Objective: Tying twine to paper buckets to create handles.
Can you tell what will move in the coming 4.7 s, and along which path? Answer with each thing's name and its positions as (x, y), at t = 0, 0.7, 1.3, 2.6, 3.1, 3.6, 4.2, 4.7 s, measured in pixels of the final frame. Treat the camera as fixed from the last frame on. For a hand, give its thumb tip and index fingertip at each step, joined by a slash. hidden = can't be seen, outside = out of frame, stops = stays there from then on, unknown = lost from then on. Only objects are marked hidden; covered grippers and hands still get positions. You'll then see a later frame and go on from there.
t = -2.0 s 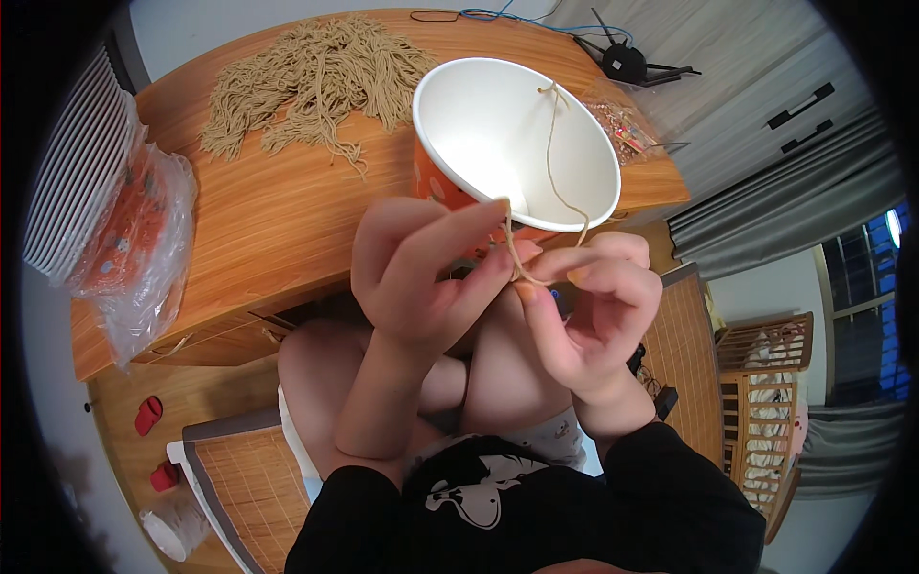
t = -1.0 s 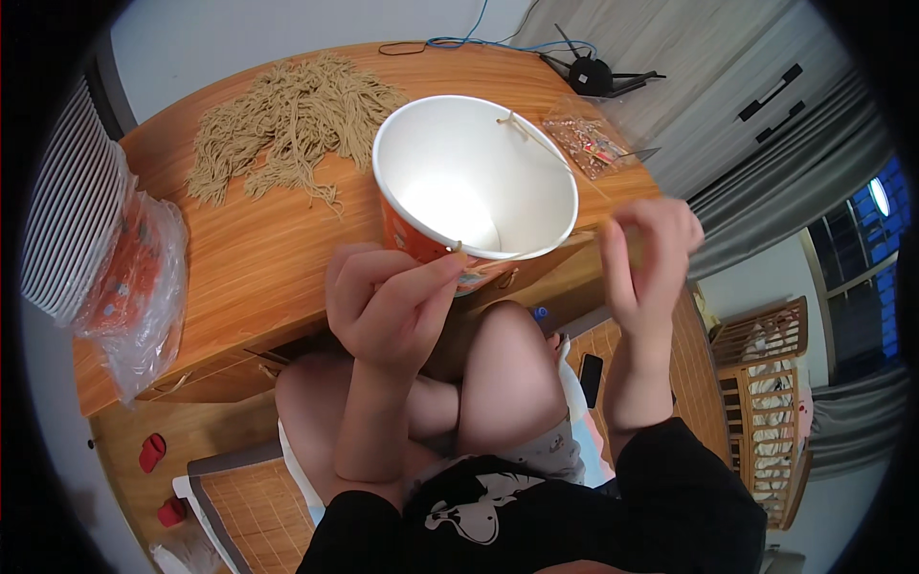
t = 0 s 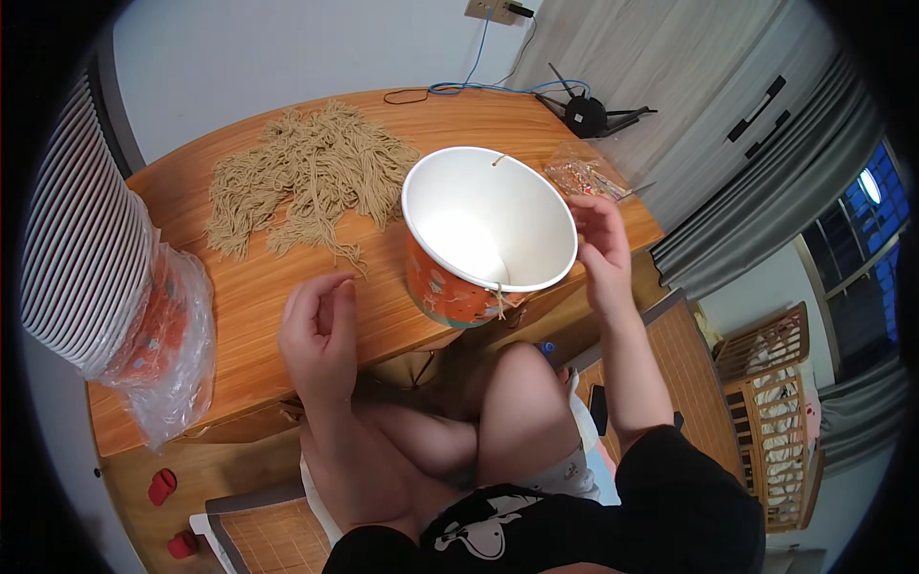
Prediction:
orange paper bucket: (484, 237) (513, 100) (531, 107) stops
orange paper bucket: hidden hidden hidden hidden (495, 177) (521, 211) stops
piece of tan twine: hidden hidden hidden hidden hidden hidden (362, 254) (425, 279)
left hand: (347, 287)/(344, 281) (353, 285)/(351, 296) (359, 289)/(355, 301) (374, 280)/(368, 287) (366, 282)/(362, 293) (290, 305)/(277, 279) (306, 298)/(294, 277) (314, 292)/(312, 281)
right hand: (573, 248)/(570, 204) (554, 105)/(552, 94) unknown

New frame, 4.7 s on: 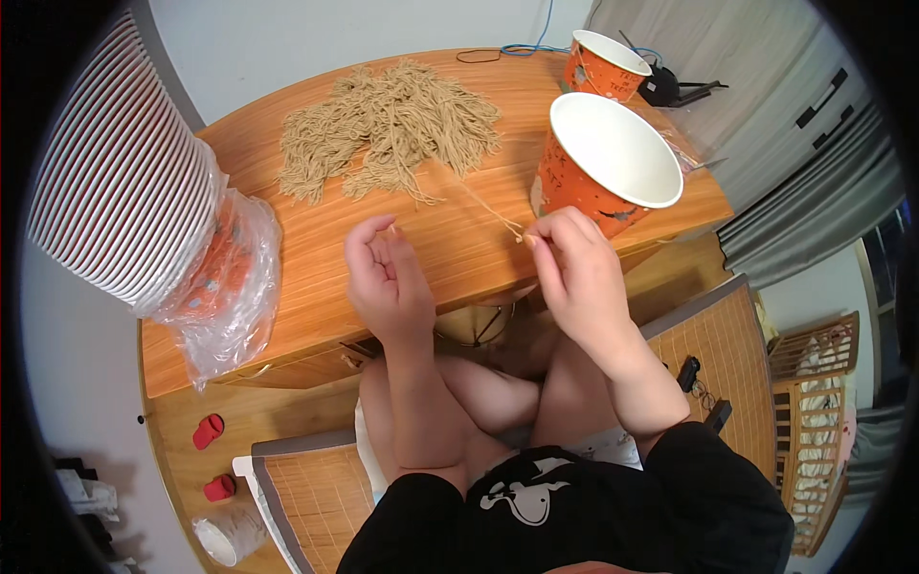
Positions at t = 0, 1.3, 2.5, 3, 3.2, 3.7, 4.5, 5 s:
orange paper bucket: (603, 165) (603, 165) (603, 165) (603, 165) (603, 165) (566, 190) (550, 187) (563, 188)
piece of tan twine: (505, 224) (676, 418) (587, 309) (610, 340) (609, 332) (570, 254) (569, 247) (580, 246)
left hand: (393, 230)/(391, 219) (671, 440)/(656, 450) (567, 310)/(578, 329) (596, 341)/(605, 348) (593, 331)/(599, 337) (559, 266)/(560, 276) (566, 258)/(558, 270) (547, 266)/(547, 262)
right hand: (539, 239)/(543, 236) (683, 416)/(689, 410) (600, 317)/(597, 284) (603, 342)/(628, 324) (598, 337)/(625, 312) (631, 265)/(643, 239) (594, 225)/(582, 219) (631, 248)/(623, 240)

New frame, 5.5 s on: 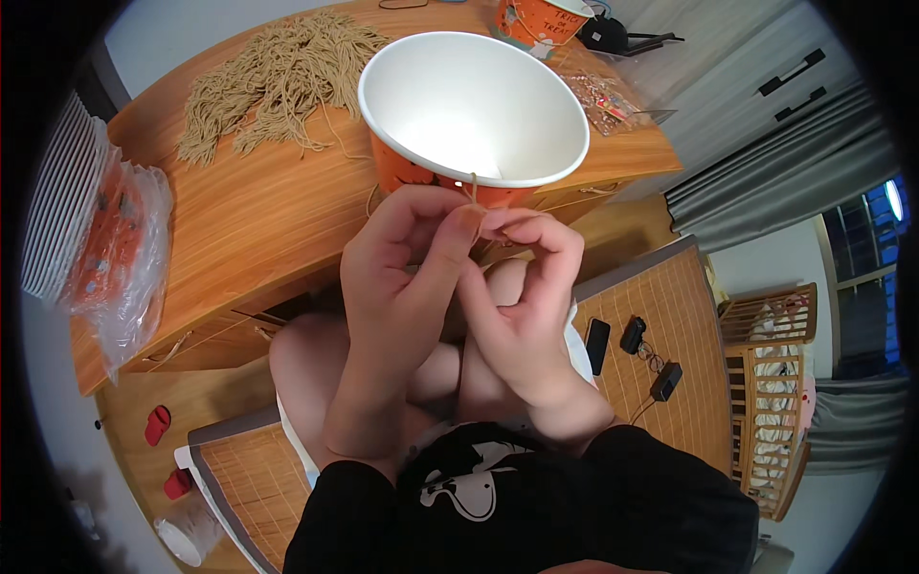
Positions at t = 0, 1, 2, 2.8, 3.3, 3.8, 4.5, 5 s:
piece of tan twine: (475, 201) (471, 236) (477, 203) (438, 203) (462, 188) (459, 190) (456, 196) (451, 201)
left hand: (466, 218)/(468, 210) (457, 207)/(462, 192) (460, 207)/(473, 195) (448, 201)/(446, 189) (448, 200)/(448, 183) (453, 209)/(452, 192) (453, 216)/(444, 201) (452, 209)/(443, 196)
right hand: (464, 259)/(510, 221) (460, 283)/(485, 258) (471, 236)/(487, 220) (471, 173)/(478, 155) (485, 205)/(490, 187) (480, 198)/(491, 170) (481, 199)/(482, 157) (485, 204)/(518, 149)

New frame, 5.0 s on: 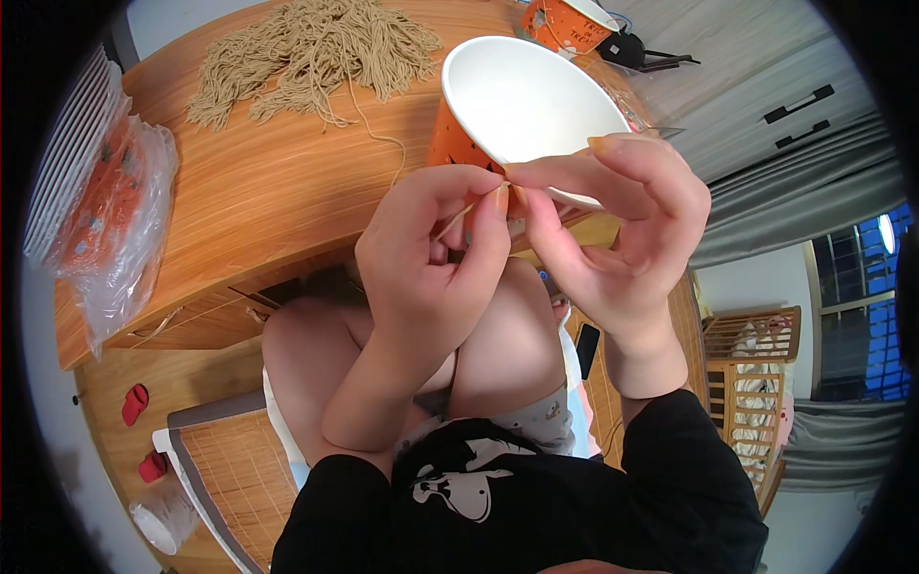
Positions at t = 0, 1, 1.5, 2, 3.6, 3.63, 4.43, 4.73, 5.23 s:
piece of tan twine: (495, 191) (499, 193) (504, 187) (505, 186) (499, 188) (500, 188) (521, 186) (524, 222) (555, 215)
left hand: (491, 199)/(486, 185) (492, 200)/(487, 182) (495, 201)/(491, 178) (494, 197)/(493, 176) (495, 197)/(490, 180) (496, 198)/(491, 181) (505, 195)/(508, 156) (517, 207)/(531, 181) (535, 207)/(536, 195)
right hand: (526, 198)/(580, 149) (524, 201)/(532, 181) (528, 207)/(586, 155) (532, 186)/(592, 136) (525, 193)/(549, 161) (524, 192)/(550, 159) (553, 182)/(597, 159) (526, 232)/(550, 226) (594, 214)/(675, 179)

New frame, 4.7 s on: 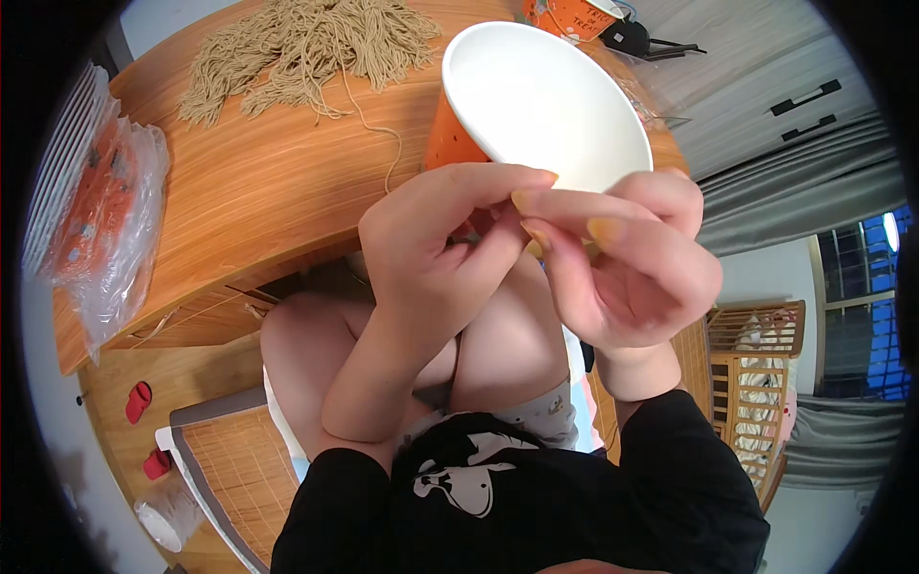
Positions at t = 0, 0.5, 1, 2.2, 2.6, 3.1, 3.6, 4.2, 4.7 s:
orange paper bucket: (534, 112) (534, 112) (534, 112) (534, 112) (534, 112) (534, 112) (534, 112) (585, 173) (574, 219)
piece of tan twine: (528, 218) (562, 210) (575, 224) (566, 219) (566, 219) (573, 228) (564, 286) (661, 190) (699, 184)
left hand: (520, 201)/(536, 174) (540, 201)/(541, 188) (537, 216)/(552, 199) (526, 212)/(556, 185) (533, 205)/(557, 188) (539, 200)/(557, 178) (552, 208)/(456, 136) (551, 276)/(441, 111) (427, 181)/(364, 113)
right hand: (530, 228)/(556, 224) (604, 210)/(690, 174) (544, 245)/(577, 233) (545, 241)/(576, 209) (546, 250)/(563, 233) (546, 266)/(601, 228) (548, 362)/(587, 286) (743, 175)/(722, 162) (717, 188)/(695, 163)

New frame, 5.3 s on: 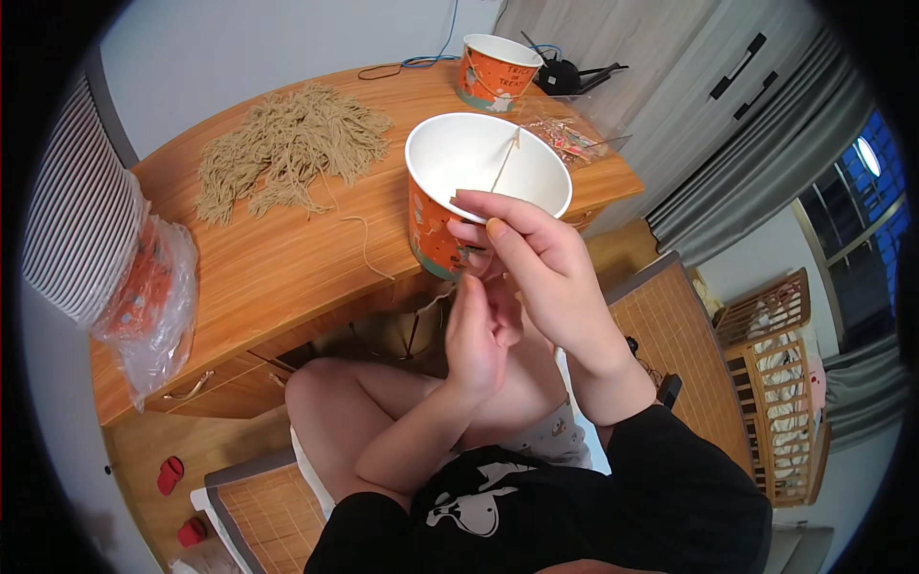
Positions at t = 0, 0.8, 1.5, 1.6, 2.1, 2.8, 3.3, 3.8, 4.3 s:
orange paper bucket: (481, 187) (481, 187) (469, 187) (473, 188) (480, 201) (471, 208) (466, 205) (468, 200) (447, 195)
piece of tan twine: (495, 184) (543, 255) (526, 156) (531, 158) (474, 281) (468, 309) (470, 290) (477, 273) (484, 252)
left hand: (460, 270)/(501, 264) (369, 285)/(407, 296) (506, 253)/(429, 237) (512, 254)/(434, 240) (517, 271)/(441, 252) (517, 280)/(448, 268) (509, 271)/(436, 252) (504, 267)/(424, 251) (465, 278)/(414, 273)
right hand: (494, 222)/(458, 205) (585, 251)/(576, 238) (476, 236)/(477, 221) (483, 245)/(482, 226) (523, 262)/(514, 244) (533, 275)/(528, 255) (536, 267)/(529, 248) (647, 127)/(640, 116) (590, 135)/(587, 119)

